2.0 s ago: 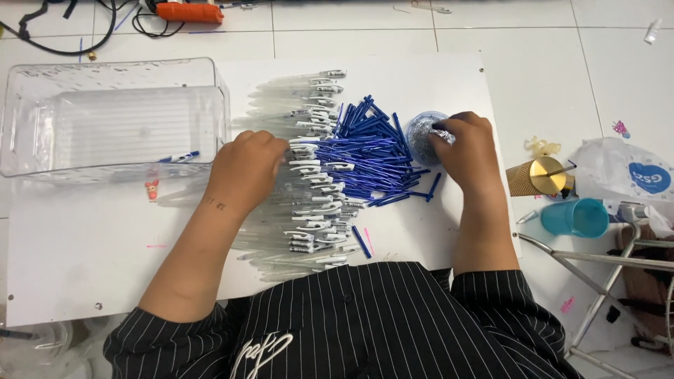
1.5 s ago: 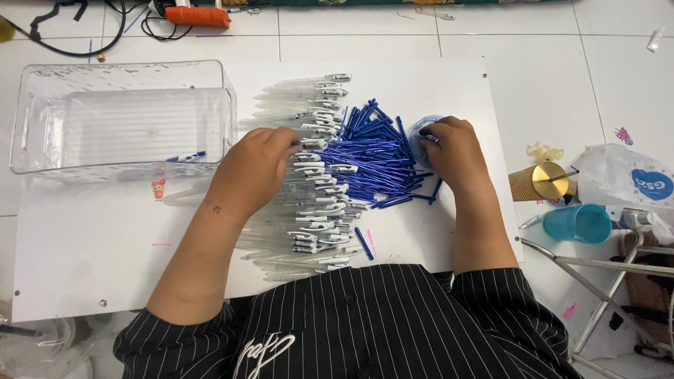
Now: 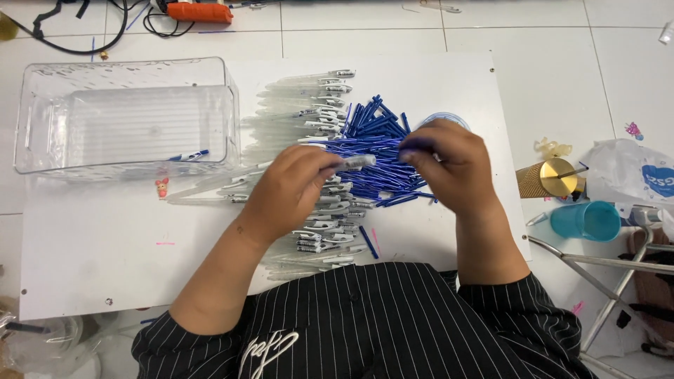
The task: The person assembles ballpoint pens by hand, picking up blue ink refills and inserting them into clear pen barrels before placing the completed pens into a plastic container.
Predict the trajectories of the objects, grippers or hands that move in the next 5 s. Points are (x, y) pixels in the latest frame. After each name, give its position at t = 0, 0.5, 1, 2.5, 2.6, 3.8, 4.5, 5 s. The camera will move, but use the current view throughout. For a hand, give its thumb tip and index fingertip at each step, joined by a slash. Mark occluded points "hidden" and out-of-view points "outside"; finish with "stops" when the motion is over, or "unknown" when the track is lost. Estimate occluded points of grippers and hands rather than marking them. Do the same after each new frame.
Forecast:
clear pen barrel with white clip: (339, 165) (333, 167) (334, 164) (279, 126) (281, 127) (316, 142) (324, 148) (330, 165)
blue pen plunger tube: hidden hidden hidden hidden hidden (379, 118) (363, 138) (366, 143)
left hand: (332, 169)/(342, 161) (331, 171)/(341, 163) (331, 170)/(339, 162) (276, 139)/(277, 117) (279, 140)/(281, 120) (312, 152)/(322, 132) (330, 151)/(333, 123) (333, 170)/(342, 158)
right hand: (399, 149)/(401, 143) (375, 155)/(375, 152) (376, 156)/(367, 131) (457, 100)/(461, 68) (423, 101)/(423, 83) (418, 101)/(417, 101) (380, 121)/(383, 132) (379, 137)/(381, 163)

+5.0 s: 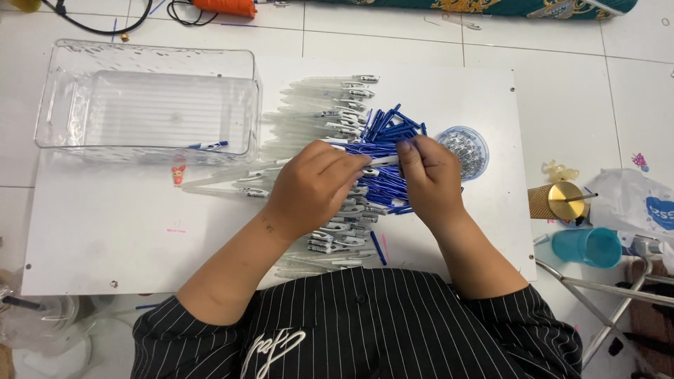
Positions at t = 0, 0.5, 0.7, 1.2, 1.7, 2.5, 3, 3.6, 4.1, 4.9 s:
clear pen barrel with white clip: (360, 164) (360, 155) (369, 152) (203, 118) (214, 138) stops
clear pen barrel with white clip: hidden hidden hidden hidden hidden (360, 144) (372, 145) (368, 152) (346, 130) (341, 131)
blue pen plunger tube: (397, 146) (399, 151) (341, 140) (232, 118) (247, 136) stops
left hand: (358, 170)/(369, 158) (360, 162)/(368, 141) (370, 160)/(380, 144) (178, 123)/(203, 118) (315, 136)/(323, 130) (352, 150)/(360, 142) (359, 151)/(371, 144) (355, 152)/(373, 147) (332, 133)/(343, 125) (329, 134)/(340, 129)
right hand: (404, 142)/(403, 168) (412, 143)/(406, 148) (422, 131)/(411, 151) (472, 142)/(468, 148) (465, 150)/(473, 138) (464, 147)/(471, 140) (465, 132)/(462, 122) (412, 152)/(412, 134) (385, 151)/(383, 138) (390, 150)/(386, 141)

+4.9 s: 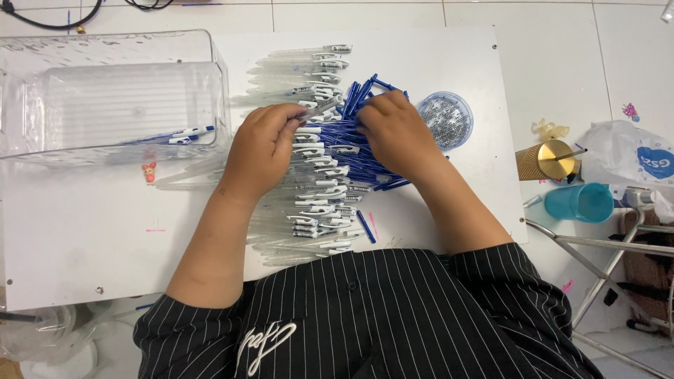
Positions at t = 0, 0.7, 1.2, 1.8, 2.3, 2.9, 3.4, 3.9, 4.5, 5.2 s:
clear pen barrel with white clip: (307, 113) (320, 126) (323, 114) (320, 113) (325, 124) (327, 128) (328, 127) (331, 142) (333, 133) (314, 117)
blue pen plunger tube: hidden hidden hidden (389, 88) (380, 108) (371, 120) (372, 117) (376, 121) (380, 125) (362, 109)
left hand: (294, 118)/(306, 111) (305, 128)/(319, 121) (308, 126)/(317, 106) (307, 125)/(317, 109) (311, 131)/(323, 119) (318, 135)/(327, 127) (317, 132)/(324, 131) (321, 145)/(328, 149) (320, 140)/(325, 141) (299, 129)/(306, 118)
right hand: (367, 128)/(361, 119) (392, 112)/(382, 107) (457, 43)/(450, 29) (398, 95)/(396, 92) (391, 108)/(389, 102) (372, 120)/(368, 113) (385, 117)/(379, 114) (386, 117)/(384, 154) (392, 115)/(385, 117) (417, 107)/(385, 106)

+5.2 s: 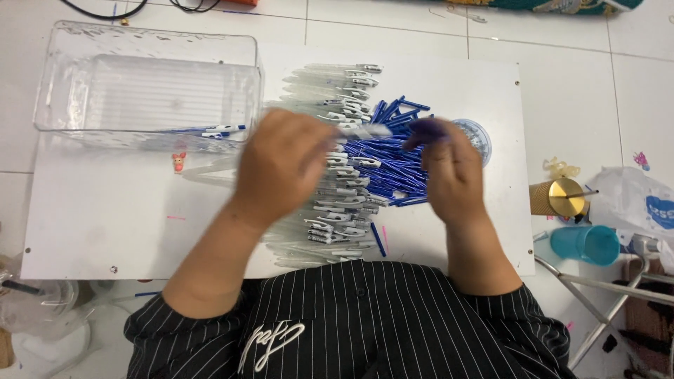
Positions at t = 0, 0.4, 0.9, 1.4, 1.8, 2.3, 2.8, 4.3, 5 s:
clear pen barrel with white clip: (345, 133) (194, 124) (200, 97) stops
clear pen barrel with white clip: hidden hidden hidden (338, 100) (351, 125) (354, 125) (340, 117) (337, 113) (341, 120)
blue pen plunger tube: (390, 131) (231, 123) (239, 96) stops
left hand: (328, 142)/(337, 133) (180, 116)/(200, 136) (309, 104)/(315, 98) (331, 108)/(334, 100) (348, 133)/(353, 122) (351, 132)/(354, 122) (340, 123)/(341, 114) (336, 119)/(339, 109) (341, 124)/(343, 115)
right hand: (442, 134)/(411, 130) (472, 138)/(472, 146) (468, 138)/(473, 129) (463, 147)/(465, 140) (470, 136)/(471, 135) (471, 135)/(473, 135) (470, 135)/(476, 128) (473, 134)/(474, 123) (468, 144)/(477, 136)

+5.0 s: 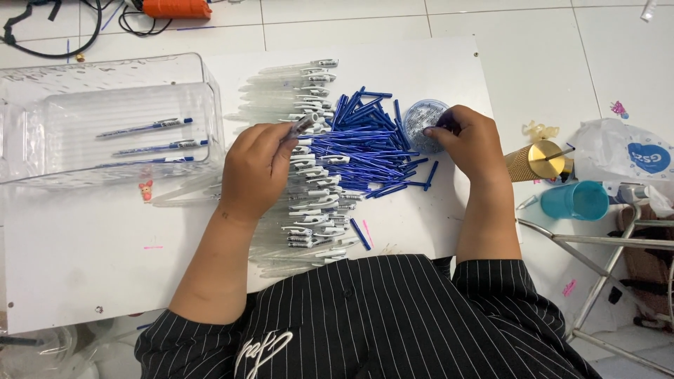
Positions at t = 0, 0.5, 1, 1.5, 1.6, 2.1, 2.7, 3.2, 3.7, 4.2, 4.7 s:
clear pen barrel with white clip: (292, 132) (295, 133) (294, 135) (295, 136) (295, 137) (308, 141) (310, 147) (313, 151) (300, 142) (303, 140) (314, 147)
thin blue ink refill: hidden hidden hidden hidden hidden hidden hidden hidden hidden (382, 134) (406, 126)
left hand: (292, 136)/(294, 126) (293, 140)/(295, 128) (294, 140)/(295, 129) (294, 141)/(295, 129) (295, 141)/(294, 131) (301, 145)/(309, 132) (306, 151)/(314, 137) (312, 157)/(319, 145) (301, 146)/(303, 134) (303, 146)/(306, 132) (312, 153)/(319, 138)
right hand: (432, 131)/(440, 121) (437, 128)/(439, 116) (438, 129)/(438, 114) (447, 119)/(443, 118) (449, 119)/(444, 122) (426, 126)/(416, 112) (363, 144)/(353, 136) (358, 145)/(349, 136) (369, 167)/(363, 152) (386, 132)/(369, 125) (393, 132)/(373, 126)

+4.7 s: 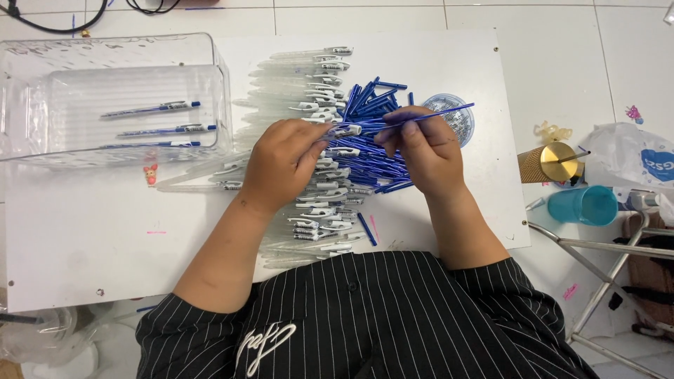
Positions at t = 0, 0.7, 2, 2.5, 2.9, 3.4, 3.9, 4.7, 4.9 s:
clear pen barrel with white clip: (326, 134) (297, 116) (317, 128) (331, 139) (327, 138) (327, 138) (130, 136) stops
thin blue ink refill: (423, 117) (295, 119) (314, 129) (325, 140) (321, 140) (321, 140) (242, 137) (114, 134) (114, 134)
blue pen plunger tube: hidden hidden (380, 114) (370, 133) (367, 132) (366, 133) (288, 133) (169, 133) (169, 133)
left hand: (325, 140)/(332, 125) (302, 121)/(305, 107) (316, 135)/(323, 119) (329, 145)/(337, 133) (325, 145)/(332, 134) (325, 144)/(330, 138) (120, 132)/(139, 112) (299, 133)/(305, 130) (303, 133)/(312, 128)
right hand: (409, 123)/(389, 115) (429, 103)/(428, 88) (410, 107)/(407, 103) (376, 132)/(373, 127) (374, 133)/(367, 127) (374, 131)/(368, 125) (417, 112)/(410, 105) (443, 118)/(444, 108) (443, 116)/(444, 97)

